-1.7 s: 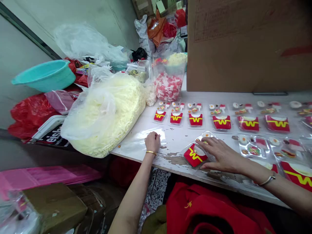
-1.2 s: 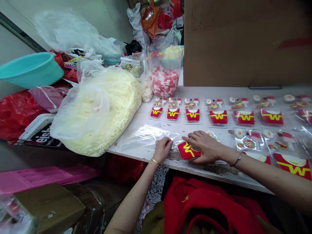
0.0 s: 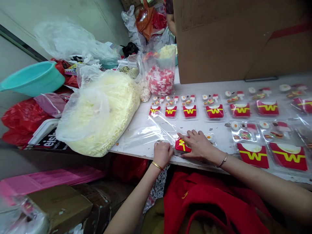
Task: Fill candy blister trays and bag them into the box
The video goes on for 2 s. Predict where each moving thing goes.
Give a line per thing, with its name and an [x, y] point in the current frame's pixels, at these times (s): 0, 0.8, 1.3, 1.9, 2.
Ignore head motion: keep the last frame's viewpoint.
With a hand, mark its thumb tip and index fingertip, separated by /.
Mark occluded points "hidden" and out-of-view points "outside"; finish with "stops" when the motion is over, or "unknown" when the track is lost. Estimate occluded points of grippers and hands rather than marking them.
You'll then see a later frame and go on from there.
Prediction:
red fries candy blister tray: [194, 143] [194, 141] [196, 141] [185, 143] [187, 143]
clear plastic sleeve bag: [155, 138] [166, 139] [181, 139] [179, 145] [182, 145]
left hand: [171, 148]/[170, 152] [181, 143]/[185, 135] [180, 144]/[183, 137] [203, 134]/[201, 135] [206, 133]/[203, 134]
right hand: [182, 156]/[180, 134] [189, 145]/[186, 137] [204, 143]/[217, 131] [211, 133]/[204, 129] [208, 135]/[203, 133]

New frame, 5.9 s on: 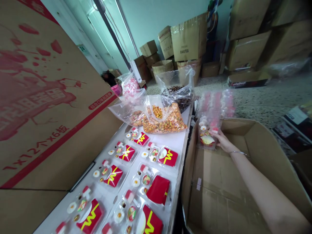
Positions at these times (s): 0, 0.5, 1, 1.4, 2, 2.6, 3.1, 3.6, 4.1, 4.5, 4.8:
right hand: [209, 133]/[211, 128] [211, 135]/[215, 133] outside unknown

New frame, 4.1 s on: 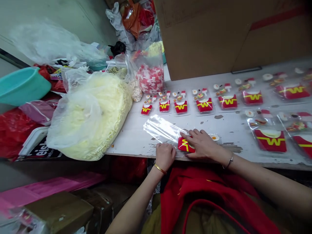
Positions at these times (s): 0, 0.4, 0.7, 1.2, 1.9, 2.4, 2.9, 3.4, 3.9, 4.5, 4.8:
red fries candy blister tray: [197, 143] [198, 141] [200, 140] [199, 139] [187, 140] [197, 139] [231, 139] [224, 142] stops
clear plastic sleeve bag: [165, 132] [164, 135] [167, 139] [172, 137] [179, 142] [198, 142] [234, 143] [225, 144] stops
red fries candy blister tray: [266, 133] [266, 133] [266, 133] [266, 133] [266, 133] [266, 133] [266, 133] [262, 134] [261, 125] [188, 134] [177, 135]
clear plastic sleeve bag: hidden hidden hidden hidden [160, 135] [160, 135] [160, 135] [160, 135] [161, 137] [144, 140] [138, 144]
left hand: [173, 148]/[172, 152] [176, 149]/[176, 153] [184, 149]/[184, 153] [185, 142]/[190, 133] [198, 132]/[196, 133] [214, 108]/[208, 110] [229, 111]/[227, 104] [178, 133]/[179, 131] [179, 135]/[178, 137] [159, 142]/[158, 144] [152, 145]/[152, 146]
right hand: [186, 154]/[181, 134] [185, 149]/[183, 131] [188, 147]/[185, 129] [192, 143]/[190, 133] [207, 133]/[205, 130] [217, 121]/[223, 115] [246, 122]/[245, 114] [261, 155]/[264, 152] [256, 138]/[257, 138] [188, 151]/[184, 149] [172, 155]/[170, 149]

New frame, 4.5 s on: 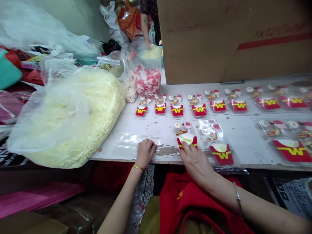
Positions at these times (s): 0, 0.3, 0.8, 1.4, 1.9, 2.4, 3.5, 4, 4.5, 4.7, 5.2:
red fries candy blister tray: [186, 137] [175, 138] [175, 142] [177, 144] [177, 142] [177, 141] [175, 148] [173, 148] [172, 144] stops
clear plastic sleeve bag: [138, 143] [131, 148] [131, 147] [130, 148] [129, 148] [129, 148] [136, 148] [141, 141] [137, 149] [140, 147] [163, 144]
left hand: [156, 145]/[154, 147] [148, 148]/[147, 150] [147, 149]/[146, 151] [148, 149]/[147, 151] [148, 149]/[147, 151] [148, 149]/[147, 151] [153, 147]/[153, 151] [154, 152]/[154, 142] [159, 158]/[159, 161] [162, 153]/[160, 152] [161, 148]/[160, 145]
right hand: [187, 154]/[183, 153] [170, 159]/[168, 152] [182, 162]/[174, 150] [184, 166]/[168, 152] [179, 163]/[168, 149] [175, 152]/[168, 148] [173, 161]/[158, 142] [167, 163]/[160, 144] [162, 155]/[158, 136] [165, 158]/[160, 134] [180, 143]/[188, 132]

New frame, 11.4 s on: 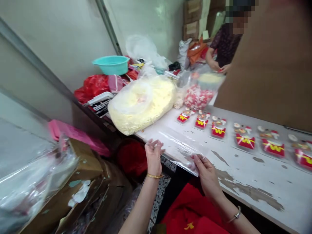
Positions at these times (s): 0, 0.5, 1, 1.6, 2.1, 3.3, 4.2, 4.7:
red fries candy blister tray: hidden outside outside outside [310, 185] [250, 174] [246, 174] [248, 177]
clear plastic sleeve bag: [178, 150] [200, 161] [216, 165] [215, 153] [201, 149] [205, 146] [205, 146] [208, 144]
left hand: [158, 142]/[151, 139] [213, 164]/[213, 161] [224, 179]/[224, 160] [216, 150]/[220, 146] [225, 155]/[220, 153] [223, 174]/[227, 161] [211, 171]/[218, 160] [214, 163]/[217, 159]
right hand: [195, 157]/[192, 157] [217, 161]/[210, 167] [233, 165]/[234, 177] outside [265, 180]/[256, 178] [229, 188]/[224, 161] [220, 183]/[222, 160] [218, 183]/[224, 160]

